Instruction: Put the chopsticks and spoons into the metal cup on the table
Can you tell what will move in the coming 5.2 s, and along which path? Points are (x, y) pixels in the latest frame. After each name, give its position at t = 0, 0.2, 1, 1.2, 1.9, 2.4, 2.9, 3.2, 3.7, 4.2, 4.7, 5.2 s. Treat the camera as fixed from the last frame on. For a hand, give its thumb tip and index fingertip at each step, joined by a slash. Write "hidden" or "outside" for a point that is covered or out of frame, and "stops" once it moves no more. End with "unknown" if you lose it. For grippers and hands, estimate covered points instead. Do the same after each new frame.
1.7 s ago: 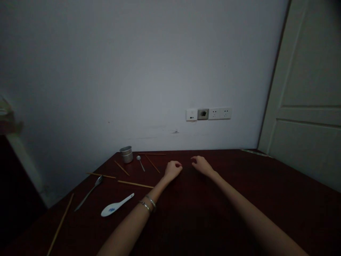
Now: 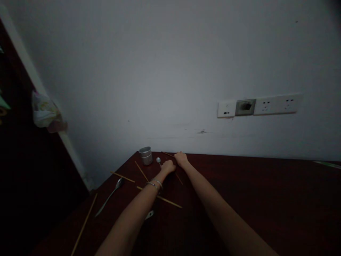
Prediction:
dark brown chopstick: (175, 173) (174, 172) (190, 162) (197, 164) (211, 187) (211, 191) (213, 191) (211, 194) (214, 205) (210, 214) (212, 230) (212, 235)
dark brown chopstick: (174, 156) (175, 156) (205, 156) (211, 165) (211, 186) (211, 189) (213, 190) (211, 192) (214, 202) (211, 212) (213, 229) (214, 234)
left hand: (175, 167)/(172, 166) (174, 166)/(171, 165) (187, 155)/(187, 160) (194, 155)/(195, 161) (209, 175)/(207, 181) (210, 178)/(207, 182) (211, 178)/(208, 182) (209, 171)/(205, 180) (208, 174)/(202, 176) (207, 184)/(201, 185) (211, 200)/(204, 197) (211, 203)/(205, 200)
right hand: (177, 157)/(176, 158) (179, 158)/(178, 158) (206, 158)/(204, 163) (210, 166)/(208, 167) (210, 187)/(209, 188) (208, 188)/(207, 190) (208, 189)/(207, 192) (207, 191)/(207, 194) (209, 201)/(211, 205) (215, 206)/(216, 214) (237, 201)/(233, 201) (238, 201)/(233, 200)

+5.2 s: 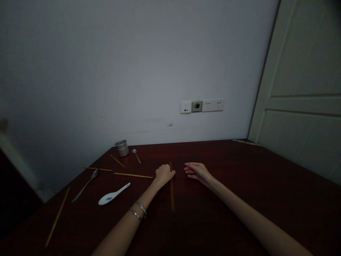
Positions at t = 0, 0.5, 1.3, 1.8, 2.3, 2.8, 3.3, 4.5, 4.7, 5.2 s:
light bamboo chopstick: (58, 215) (58, 215) (58, 215) (58, 215) (58, 215) (58, 215) hidden (127, 156) (149, 154) (175, 160)
light bamboo chopstick: (134, 176) (134, 176) (134, 176) (134, 176) (134, 176) (134, 176) (134, 178) (152, 155) (163, 155) (180, 161)
left hand: (173, 171)/(170, 171) (173, 171)/(169, 172) (173, 168)/(169, 171) (166, 157)/(164, 162) (119, 152)/(118, 156) (69, 192)/(62, 196) unknown
right hand: (187, 164)/(185, 165) (187, 164)/(185, 165) (184, 166)/(182, 167) (171, 160)/(169, 161) (152, 159)/(150, 160) (134, 169)/(133, 168) (130, 177)/(130, 177) (150, 149)/(150, 149) (162, 149)/(162, 148) (178, 154)/(179, 153)

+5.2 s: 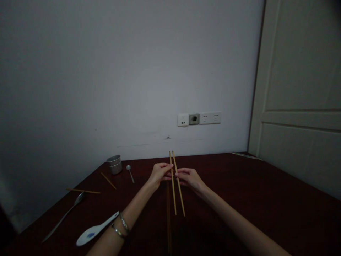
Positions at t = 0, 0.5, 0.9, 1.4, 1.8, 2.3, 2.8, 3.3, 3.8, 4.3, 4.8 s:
light bamboo chopstick: (173, 183) (176, 187) (177, 190) (176, 192) (176, 191) (176, 192) (176, 194) (178, 195) (178, 210) stops
light bamboo chopstick: (178, 183) (178, 189) (179, 192) (179, 193) (178, 192) (178, 192) (178, 196) (180, 196) (181, 212) stops
left hand: (174, 165)/(172, 168) (177, 169)/(176, 172) (177, 171)/(176, 175) (175, 173)/(174, 177) (174, 172)/(173, 176) (175, 173)/(174, 178) (176, 176)/(175, 181) (174, 173)/(173, 180) (163, 175)/(166, 180) (163, 180)/(165, 184) (163, 182)/(165, 185)
right hand: (175, 174)/(177, 172) (176, 179)/(177, 178) (175, 181)/(177, 180) (175, 182)/(176, 181) (174, 181)/(177, 180) (172, 183)/(176, 181) (175, 186)/(177, 184) (174, 186)/(178, 186) (173, 203)/(176, 193) stops

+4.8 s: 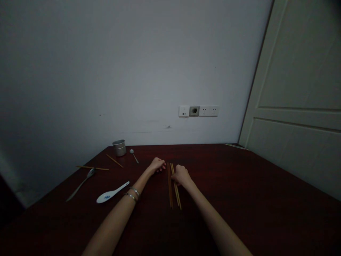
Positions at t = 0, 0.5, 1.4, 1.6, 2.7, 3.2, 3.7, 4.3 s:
tan wooden chopstick: (93, 168) (93, 168) (93, 168) (93, 168) hidden (96, 170) (96, 166) (109, 150)
tan wooden chopstick: (115, 161) (115, 161) (115, 161) (115, 161) (115, 162) (115, 163) (115, 163) (122, 149)
left hand: (164, 163)/(166, 166) (165, 163)/(166, 166) (161, 152)/(164, 154) (148, 140)/(151, 142) unknown
right hand: (172, 178)/(175, 173) (173, 177)/(175, 173) (169, 164)/(170, 163) (161, 161)/(161, 161) (115, 164)/(117, 163) (115, 164)/(116, 162) (116, 163)/(116, 162) (122, 150)/(122, 153)

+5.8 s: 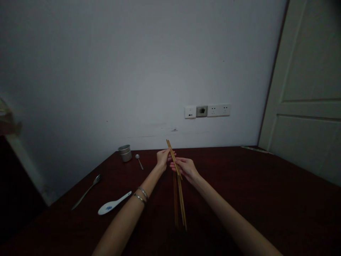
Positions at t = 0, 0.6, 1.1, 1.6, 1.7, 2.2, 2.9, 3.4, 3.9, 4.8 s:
tan wooden chopstick: (174, 160) (173, 162) (177, 165) (181, 166) (181, 166) (184, 168) (187, 175) (187, 194) stops
tan wooden chopstick: (175, 161) (175, 164) (179, 167) (183, 168) (183, 169) (186, 170) (189, 177) (190, 196) (190, 199) (190, 201)
left hand: (171, 148)/(172, 150) (173, 152)/(173, 153) (178, 152)/(178, 153) (182, 151)/(181, 155) (183, 152)/(181, 156) (184, 154)/(183, 155) (181, 153)/(181, 158) (170, 159)/(170, 163) (168, 161)/(169, 165) (169, 163)/(169, 166)
right hand: (174, 161)/(173, 159) (175, 166)/(174, 165) (177, 161)/(178, 163) (179, 161)/(181, 161) (180, 160)/(183, 160) (182, 159)/(184, 160) (185, 167)/(187, 165) (184, 186)/(186, 180) stops

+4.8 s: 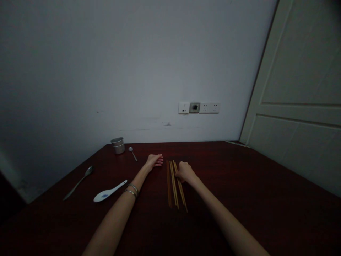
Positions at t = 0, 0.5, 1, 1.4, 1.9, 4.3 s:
left hand: (163, 154)/(162, 158) (162, 155)/(163, 158) (162, 155)/(163, 158) (162, 156)/(163, 159) (163, 157)/(164, 160) (135, 150)/(134, 151)
right hand: (179, 175)/(179, 171) (177, 176)/(178, 171) (177, 170)/(180, 168) (187, 162)/(189, 160) stops

